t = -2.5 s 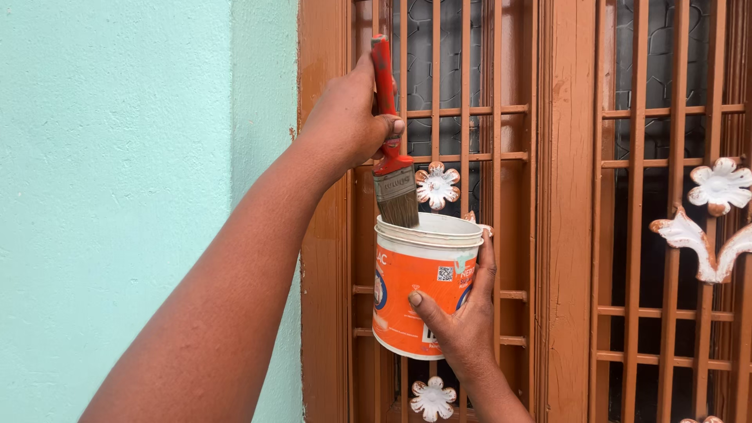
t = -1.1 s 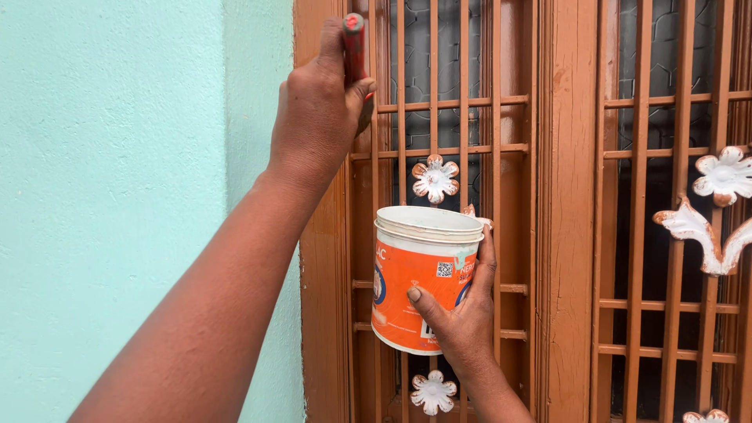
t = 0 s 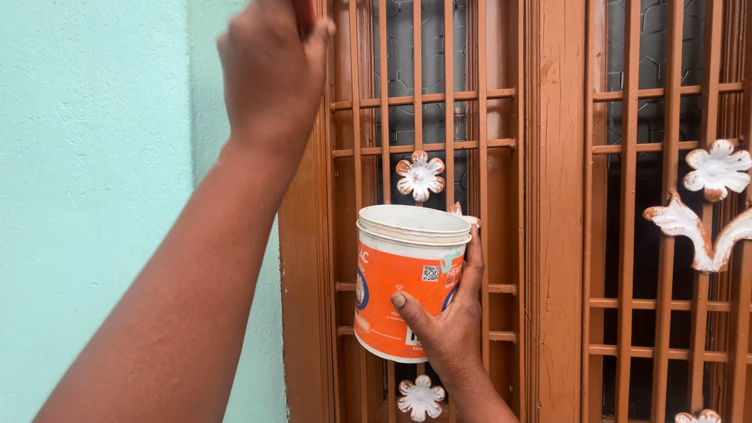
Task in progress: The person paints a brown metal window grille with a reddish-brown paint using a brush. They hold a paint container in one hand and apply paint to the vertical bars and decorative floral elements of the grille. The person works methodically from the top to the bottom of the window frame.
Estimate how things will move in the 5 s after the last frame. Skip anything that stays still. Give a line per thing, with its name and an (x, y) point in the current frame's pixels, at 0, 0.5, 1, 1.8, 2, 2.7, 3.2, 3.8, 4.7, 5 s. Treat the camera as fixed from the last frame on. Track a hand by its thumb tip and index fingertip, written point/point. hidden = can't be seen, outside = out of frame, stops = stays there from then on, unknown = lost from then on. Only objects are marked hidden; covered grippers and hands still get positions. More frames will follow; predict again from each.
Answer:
red-handled paintbrush: (305, 16) (335, 24) (332, 12) outside outside (348, 88) (299, 114) (282, 138) (327, 131) (323, 151)
left hand: (328, 21)/(296, 4) (353, 37)/(329, 22) outside/(317, 9) outside outside (344, 90)/(340, 66) (309, 115)/(267, 70) (297, 130)/(251, 101) (340, 143)/(314, 116) (333, 162)/(311, 137)

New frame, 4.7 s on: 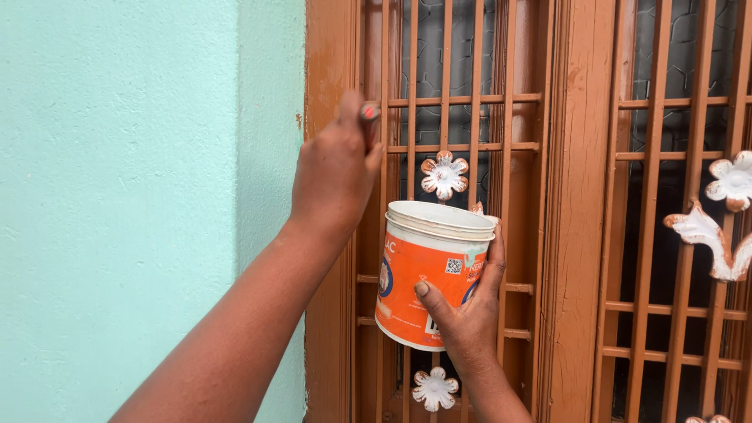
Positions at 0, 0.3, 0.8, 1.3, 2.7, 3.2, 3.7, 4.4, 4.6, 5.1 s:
red-handled paintbrush: (369, 129) (365, 148) (363, 170) (381, 158) (333, 162) (355, 276) (331, 282) (366, 163) (358, 142) (371, 78)
left hand: (379, 141)/(359, 115) (372, 158)/(355, 133) (375, 178)/(355, 156) (383, 171)/(369, 132) (348, 162)/(321, 142) (356, 295)/(355, 287) (343, 286)/(319, 276) (375, 179)/(356, 141) (369, 148)/(349, 105) (380, 75)/(367, 41)

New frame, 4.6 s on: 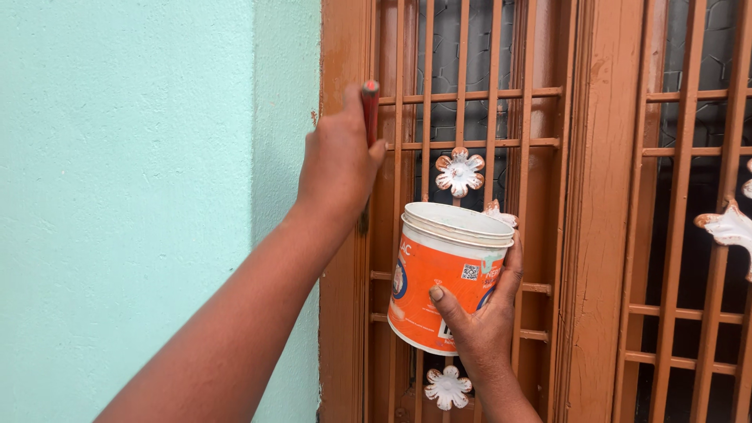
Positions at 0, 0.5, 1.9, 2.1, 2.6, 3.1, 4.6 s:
red-handled paintbrush: (370, 139) (382, 74) (361, 285) (360, 299) (313, 284) (318, 210) (281, 266)
orange and white paint tub: (450, 278) (450, 280) (444, 287) (443, 288) (445, 293) (441, 293) (386, 331)
left hand: (381, 145)/(362, 102) (392, 71)/(377, 37) (367, 305)/(359, 299) (361, 326)/(357, 317) (319, 290)/(300, 268) (327, 208)/(315, 190) (287, 278)/(284, 262)
right hand: (436, 287)/(511, 240) (437, 289)/(515, 242) (428, 294)/(507, 245) (428, 296)/(507, 247) (428, 301)/(508, 250) (425, 300)/(504, 249) (366, 335)/(447, 290)

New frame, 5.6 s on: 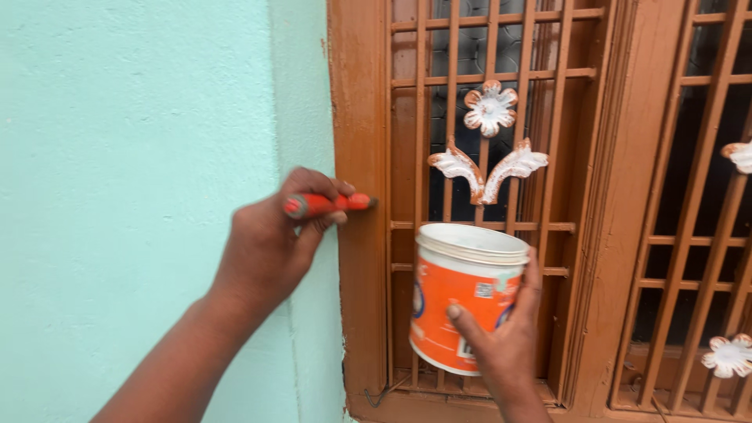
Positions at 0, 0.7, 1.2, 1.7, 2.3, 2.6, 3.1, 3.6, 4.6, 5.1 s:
red-handled paintbrush: (336, 204) (353, 251) (360, 273) (365, 289) (383, 226) (381, 217) (399, 197) (422, 289) (426, 339) (384, 285)
orange and white paint tub: (468, 298) (469, 311) (460, 310) (479, 311) (495, 314) (503, 316) (499, 323) (501, 321) (504, 327) (506, 328)
left hand: (341, 213)/(332, 200) (353, 278)/(355, 270) (361, 307)/(360, 304) (357, 316)/(364, 305) (386, 225)/(381, 200) (386, 216)/(376, 192) (409, 198)/(399, 186) (443, 320)/(440, 316) (441, 374)/(440, 365) (383, 287)/(379, 267)
right hand: (451, 305)/(536, 253) (460, 315)/(529, 269) (447, 317)/(519, 266) (469, 315)/(538, 264) (488, 322)/(550, 268) (491, 331)/(558, 278) (491, 340)/(556, 290) (496, 340)/(552, 289) (494, 348)/(554, 293) (497, 349)/(555, 296)

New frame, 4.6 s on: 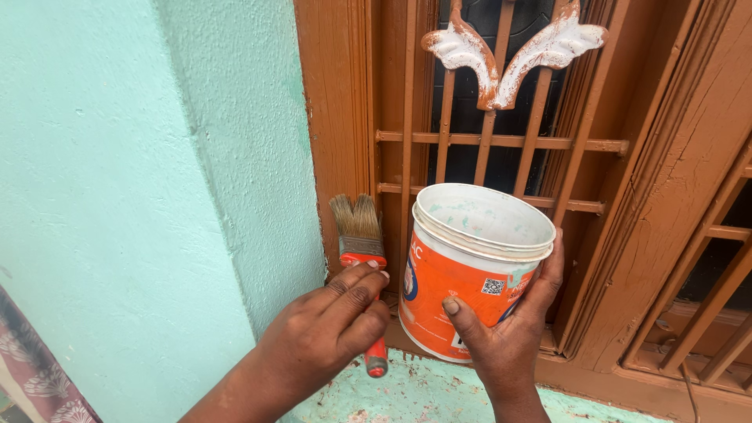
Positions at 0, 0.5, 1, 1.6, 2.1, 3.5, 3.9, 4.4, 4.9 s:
red-handled paintbrush: (365, 278) (314, 209) (319, 173) (273, 117) (322, 268) (417, 235) (411, 203) (330, 168) (305, 266)
orange and white paint tub: (474, 274) (476, 275) (476, 276) (476, 278) (473, 277) (442, 309) (440, 305) (457, 299) (472, 295)
left hand: (378, 320)/(375, 310) (312, 212)/(309, 186) (323, 177)/(312, 146) (289, 125)/(256, 110) (330, 296)/(322, 273) (426, 249)/(428, 183) (411, 214)/(402, 160) (319, 168)/(286, 131) (308, 325)/(295, 290)
right hand: (451, 298)/(556, 237) (455, 300)/(557, 240) (452, 300)/(557, 241) (456, 303)/(556, 245) (451, 302)/(553, 244) (435, 355)/(515, 247) (436, 348)/(511, 245) (451, 329)/(533, 245) (463, 325)/(549, 249)

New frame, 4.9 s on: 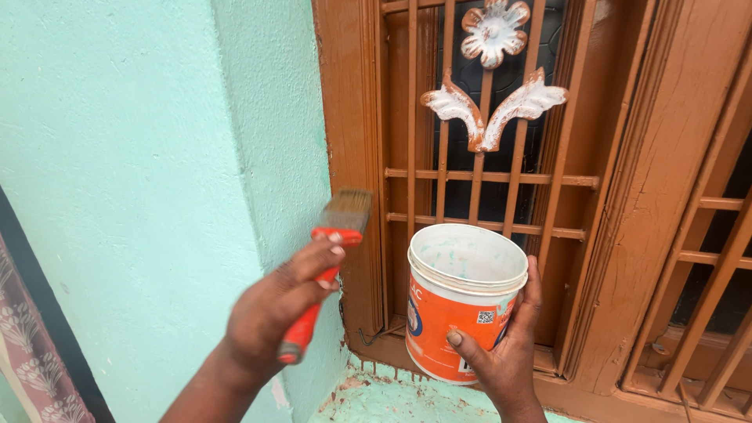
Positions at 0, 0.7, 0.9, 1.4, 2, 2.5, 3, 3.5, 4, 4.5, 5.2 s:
red-handled paintbrush: (327, 264) (334, 316) (338, 326) (344, 295) (352, 249) (353, 259) (360, 306) (370, 343) (351, 341) (340, 305) (336, 347)
left hand: (328, 309)/(320, 281) (330, 345)/(330, 333) (331, 351)/(332, 342) (336, 299)/(332, 281) (352, 256)/(337, 243) (362, 286)/(339, 273) (373, 328)/(348, 338) (383, 366)/(359, 376) (358, 350)/(341, 340) (345, 313)/(330, 302) (330, 370)/(340, 343)
right hand: (455, 327)/(531, 266) (446, 324)/(524, 261) (447, 324)/(525, 260) (446, 324)/(523, 262) (445, 325)/(524, 262) (444, 321)/(523, 261) (445, 322)/(522, 263) (446, 323)/(524, 262) (449, 325)/(524, 263) (446, 324)/(523, 262) (439, 323)/(518, 263)

